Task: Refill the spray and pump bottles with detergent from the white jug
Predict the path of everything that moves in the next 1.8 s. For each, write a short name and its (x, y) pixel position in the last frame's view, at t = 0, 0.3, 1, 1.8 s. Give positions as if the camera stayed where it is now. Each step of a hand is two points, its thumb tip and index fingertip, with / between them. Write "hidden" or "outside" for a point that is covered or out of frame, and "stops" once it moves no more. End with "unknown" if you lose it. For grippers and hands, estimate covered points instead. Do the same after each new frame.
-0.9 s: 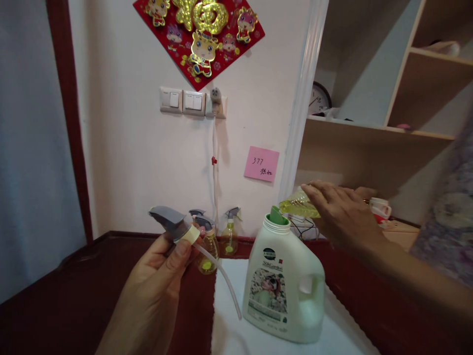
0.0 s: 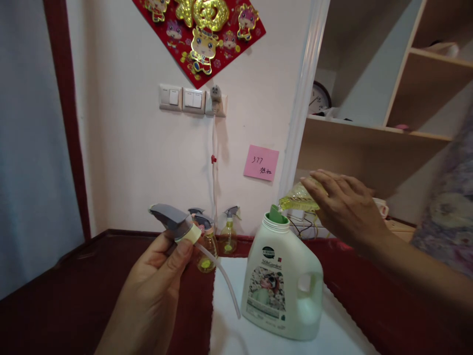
yellow translucent ribbed bottle: (303, 196) (304, 195) (308, 185) (314, 196)
right hand: (321, 196)/(304, 182) (321, 195)/(300, 182) (314, 192)/(288, 181) (307, 207)/(312, 180)

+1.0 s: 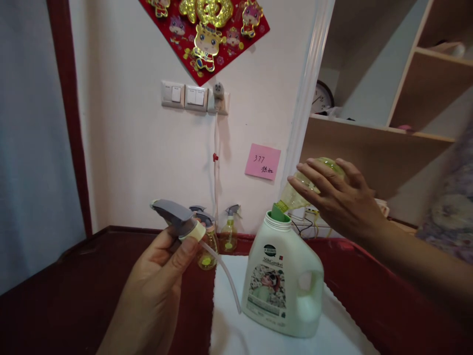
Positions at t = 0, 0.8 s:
yellow translucent ribbed bottle: (310, 183) (316, 195)
right hand: (317, 191)/(291, 179) (309, 206)/(314, 178)

